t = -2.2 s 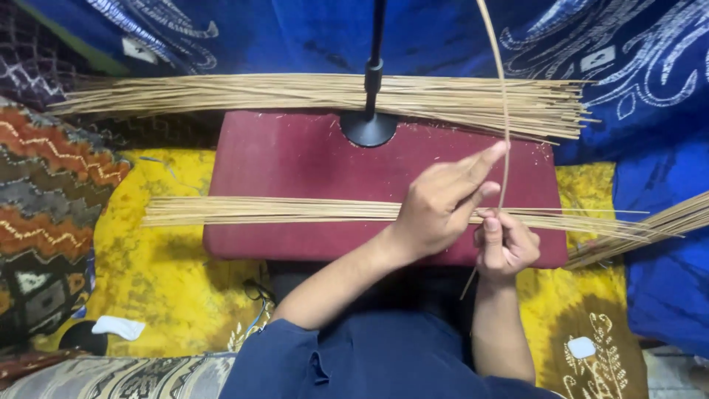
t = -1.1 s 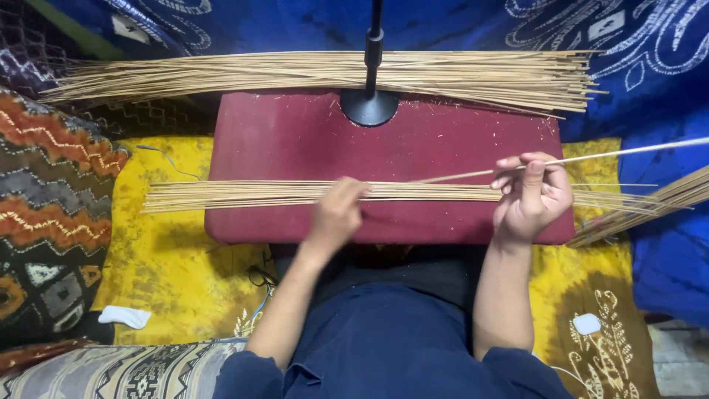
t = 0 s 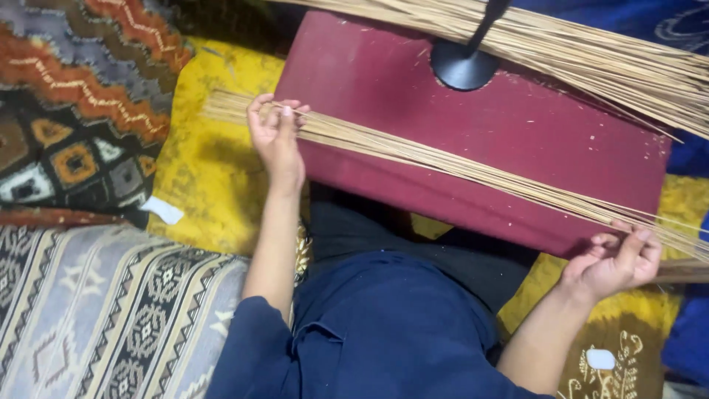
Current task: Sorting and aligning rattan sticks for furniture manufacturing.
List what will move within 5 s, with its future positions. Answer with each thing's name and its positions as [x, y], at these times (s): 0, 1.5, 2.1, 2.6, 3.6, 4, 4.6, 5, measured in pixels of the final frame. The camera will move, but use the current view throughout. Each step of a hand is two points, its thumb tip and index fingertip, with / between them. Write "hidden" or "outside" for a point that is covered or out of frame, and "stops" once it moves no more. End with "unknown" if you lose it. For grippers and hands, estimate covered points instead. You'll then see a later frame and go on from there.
single thin rattan stick: [465, 177] [453, 177] [450, 184] [447, 184] [415, 177] [428, 169] stops
left hand: [286, 107]/[270, 100] [302, 132]/[309, 140] [302, 134]/[310, 140] [302, 137]/[309, 140] [377, 152]/[376, 155] [359, 148]/[360, 147] [310, 134]/[316, 135] [353, 142]/[349, 146]
right hand: [647, 230]/[638, 238] [603, 213]/[605, 218] [597, 217]/[597, 220] [544, 204]/[544, 197] [493, 208]/[481, 206] [524, 194]/[512, 195] [540, 205]/[529, 194] [520, 201]/[516, 201]

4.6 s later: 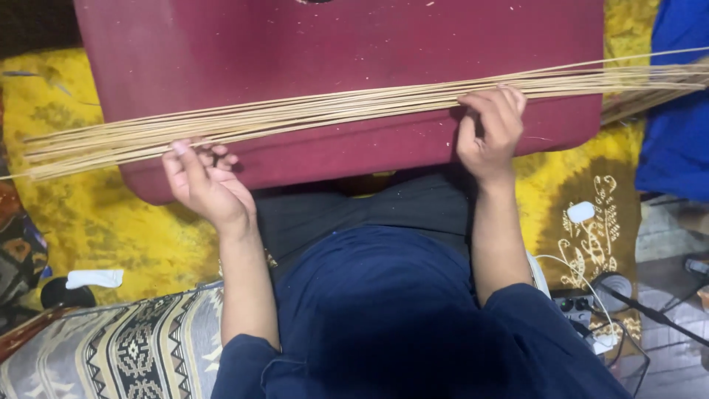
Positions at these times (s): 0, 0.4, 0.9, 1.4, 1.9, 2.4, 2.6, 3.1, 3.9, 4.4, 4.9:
left hand: [175, 148]/[187, 143] [231, 134]/[231, 137] [202, 143]/[205, 141] [249, 140]/[248, 138] [232, 145]/[234, 138] stops
right hand: [476, 107]/[458, 102] [451, 114]/[447, 117] [464, 116]/[455, 117] [473, 114]/[461, 111] stops

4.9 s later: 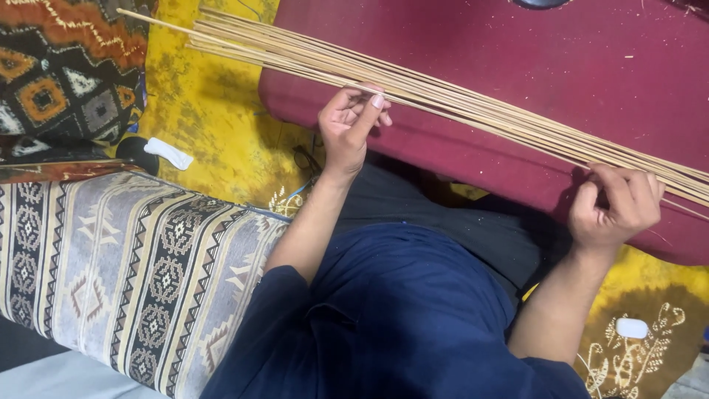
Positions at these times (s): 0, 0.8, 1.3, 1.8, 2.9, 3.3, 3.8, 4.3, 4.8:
single thin rattan stick: [460, 122] [461, 127] [461, 156] [465, 154] [543, 192] [552, 194] [548, 195] [535, 197] [516, 201]
left hand: [380, 99]/[379, 94] [378, 100]/[379, 98] [440, 144]/[439, 144] [434, 128]/[440, 130] [322, 73]/[330, 74] [314, 70]/[318, 67] [338, 83]/[345, 83] [355, 93]/[361, 89] [394, 114]/[399, 110]
right hand: [601, 183]/[590, 167] [601, 186]/[590, 170] [528, 188]/[522, 183] [524, 184]/[510, 183] [580, 196]/[566, 199] [589, 195]/[577, 200] [579, 196]/[577, 203] [575, 204]/[563, 207] [537, 213]/[535, 212]

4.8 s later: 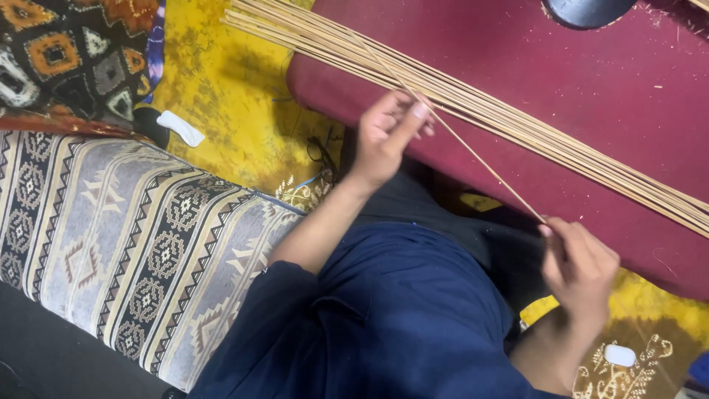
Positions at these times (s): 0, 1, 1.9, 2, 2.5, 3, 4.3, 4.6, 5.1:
single thin rattan stick: [532, 211] [484, 202] [486, 211] [487, 211] [503, 212] [502, 213] [547, 179] [580, 187] [558, 191]
left hand: [423, 110]/[428, 107] [423, 91]/[431, 93] [352, 61]/[379, 50] [352, 59]/[378, 50] [370, 69]/[387, 50] [366, 67]/[388, 73] [487, 126]/[500, 132] [413, 64]/[424, 65] [498, 148]/[504, 152]
right hand: [547, 226]/[546, 225] [496, 222]/[488, 219] [497, 225]/[497, 226] [499, 226]/[499, 226] [516, 224]/[514, 226] [515, 226]/[513, 225] [563, 193]/[553, 185] [616, 208]/[602, 207] [589, 205]/[579, 204]

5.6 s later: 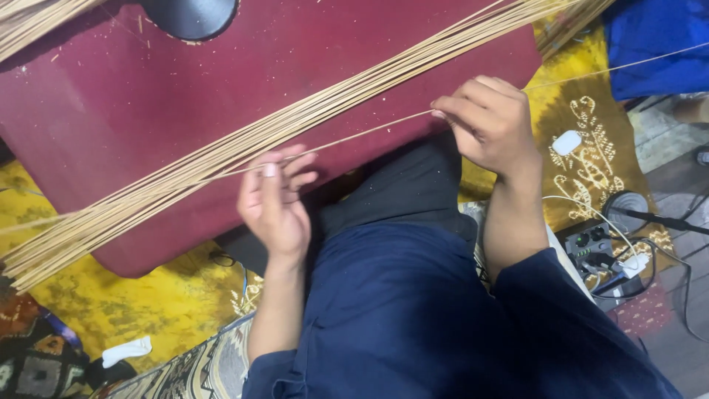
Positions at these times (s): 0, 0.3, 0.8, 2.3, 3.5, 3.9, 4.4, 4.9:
single thin rattan stick: [377, 127] [336, 160] [278, 200] [271, 201] [265, 193] [266, 191] [265, 192] [289, 184]
left hand: [270, 166]/[281, 155] [324, 175]/[335, 160] [316, 199]/[325, 185] [298, 204]/[301, 190] [290, 198]/[288, 190] [292, 196]/[288, 188] [280, 196]/[287, 185] [283, 199]/[286, 200]
right hand: [436, 101]/[432, 109] [460, 109]/[458, 114] [486, 105]/[482, 116] [419, 147]/[402, 156] [402, 149]/[397, 156] [408, 147]/[396, 156] [402, 147]/[395, 156] [410, 145]/[399, 153]

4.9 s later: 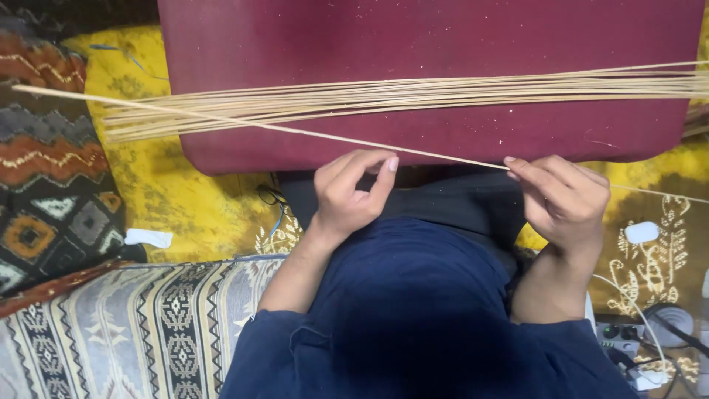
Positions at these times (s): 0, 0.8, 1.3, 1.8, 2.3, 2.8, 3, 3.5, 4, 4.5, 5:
single thin rattan stick: [393, 147] [434, 149] [441, 147] stops
left hand: [392, 157]/[392, 160] [383, 143]/[382, 149] [376, 149]/[376, 163] [384, 148]/[381, 161] [393, 141]/[381, 148] [380, 141]/[386, 138] [387, 148]/[389, 143] [386, 149]/[382, 147] [386, 150]/[373, 152] [387, 149]/[377, 146] [389, 148]/[381, 145]
right hand: [520, 161]/[508, 164] [535, 151]/[506, 148] [528, 151]/[501, 149] [526, 146]/[506, 150] [531, 149]/[509, 152] [531, 147]/[511, 151] [530, 146]/[512, 150] [540, 150]/[512, 153] stops

